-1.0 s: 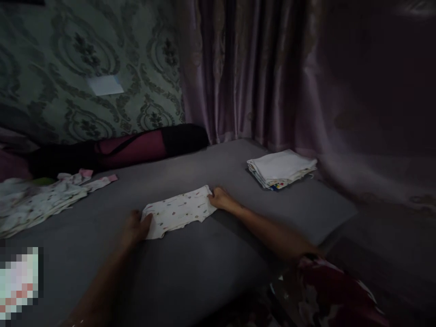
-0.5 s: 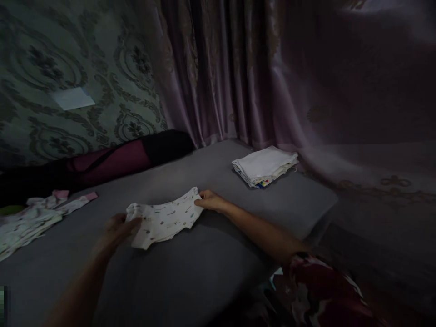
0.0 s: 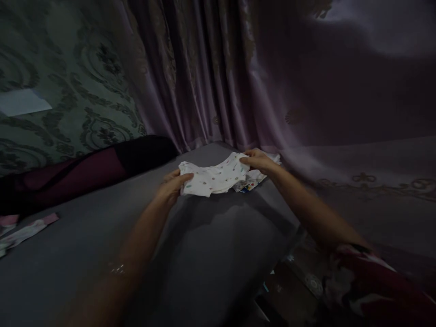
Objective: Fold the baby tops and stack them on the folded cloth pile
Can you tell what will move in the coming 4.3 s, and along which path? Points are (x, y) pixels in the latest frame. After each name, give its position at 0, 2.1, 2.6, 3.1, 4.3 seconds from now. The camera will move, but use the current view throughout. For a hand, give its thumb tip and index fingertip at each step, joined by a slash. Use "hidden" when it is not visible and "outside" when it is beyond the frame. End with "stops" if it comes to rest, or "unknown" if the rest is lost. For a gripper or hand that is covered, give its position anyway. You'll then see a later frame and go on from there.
white dotted baby top: (214, 177) (232, 169) stops
left hand: (195, 176)/(192, 170) (127, 222)/(127, 218) (87, 242)/(85, 240) outside outside
right hand: (240, 161)/(238, 160) (232, 167)/(233, 164) (169, 201)/(167, 194) (93, 274)/(93, 261) (91, 275)/(90, 262)

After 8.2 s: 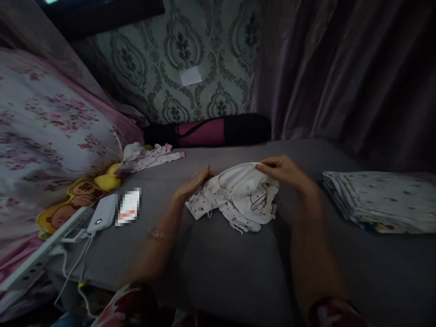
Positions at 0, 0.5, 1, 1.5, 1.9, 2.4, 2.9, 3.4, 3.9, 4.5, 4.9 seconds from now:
white baby top with hippo print: (236, 194) (233, 196) (219, 195) (203, 189) (204, 163) (213, 173) (199, 190) (227, 232) (227, 206) (226, 191) (226, 190)
left hand: (212, 168)/(219, 180) (213, 182)/(213, 181) (194, 173)/(193, 170) (163, 140)/(165, 148) (176, 142)/(179, 148) (185, 143)/(184, 149) (149, 160)/(155, 158) (200, 188)/(196, 195) (206, 173)/(204, 177) (210, 164)/(207, 167) (214, 163)/(212, 161)
right hand: (256, 166)/(253, 170) (256, 167)/(256, 170) (251, 166)/(250, 167) (244, 137)/(242, 142) (241, 130)/(238, 130) (251, 137)/(247, 138) (256, 154)/(253, 154) (247, 187)/(251, 193) (245, 176)/(247, 177) (240, 165)/(241, 165) (238, 161)/(239, 161)

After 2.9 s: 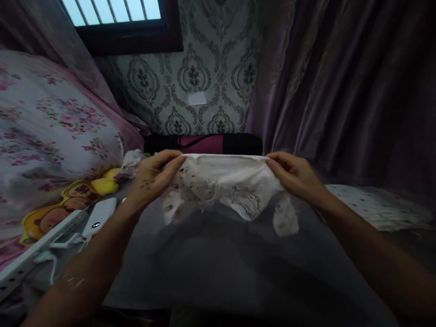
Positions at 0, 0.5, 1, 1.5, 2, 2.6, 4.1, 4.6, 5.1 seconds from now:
white baby top with hippo print: (225, 183) (229, 233) (226, 213) (224, 199) (224, 198) (222, 195) (230, 195) (223, 195) (223, 193)
left hand: (187, 159)/(186, 159) (205, 193)/(199, 200) (207, 181)/(204, 185) (211, 173)/(206, 176) (214, 172)/(212, 171) (243, 181)/(243, 179) (228, 176)/(229, 173) (183, 190)/(177, 192) (180, 178)/(176, 177)
right hand: (265, 160)/(260, 161) (247, 192)/(250, 199) (242, 185)/(244, 187) (237, 176)/(237, 176) (235, 172)/(236, 172) (267, 196)/(270, 196) (248, 187)/(247, 182) unknown

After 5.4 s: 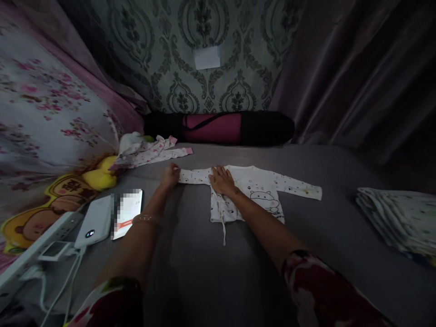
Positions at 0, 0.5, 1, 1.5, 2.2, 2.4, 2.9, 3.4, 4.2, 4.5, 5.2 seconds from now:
left hand: (179, 170)/(179, 169) (181, 173)/(174, 171) (233, 197)/(236, 196) (216, 211)/(211, 212) (227, 208)/(227, 202) (239, 214)/(231, 210) (234, 210)/(229, 208) (238, 200)/(237, 199) (260, 232)/(258, 225) unknown
right hand: (210, 175)/(212, 168) (216, 169)/(216, 164) (239, 210)/(236, 206) (246, 202)/(244, 205) (240, 210)/(239, 206) (246, 205)/(243, 206) (246, 196)/(242, 195) (249, 194)/(243, 191) (244, 201)/(236, 197) (246, 214)/(242, 219) (259, 206)/(256, 209)

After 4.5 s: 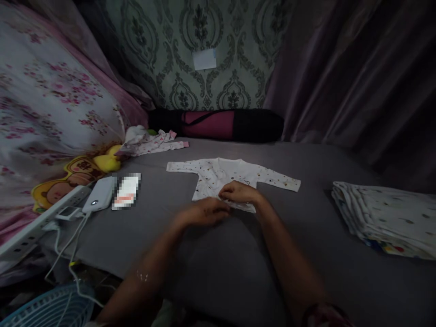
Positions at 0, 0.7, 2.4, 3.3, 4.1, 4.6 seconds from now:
right hand: (223, 196)/(220, 201) (237, 192)/(234, 195) (243, 176)/(243, 171) (219, 167)/(219, 161) (203, 168)/(209, 161) (201, 174)/(206, 166)

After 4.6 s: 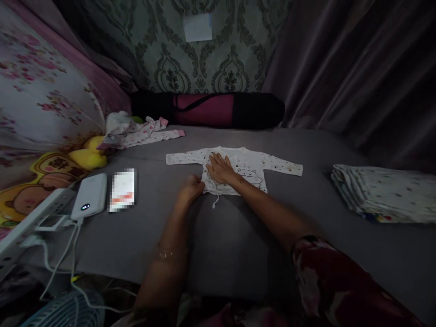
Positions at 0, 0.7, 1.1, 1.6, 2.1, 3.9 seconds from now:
left hand: (201, 185)/(202, 187) (222, 188)/(214, 193) (218, 198)/(216, 202) (227, 181)/(228, 175) (230, 190)/(230, 183) (262, 164)/(261, 156)
right hand: (207, 166)/(210, 157) (234, 170)/(231, 169) (228, 194)/(227, 190) (234, 198)/(233, 197) (247, 178)/(252, 169) unknown

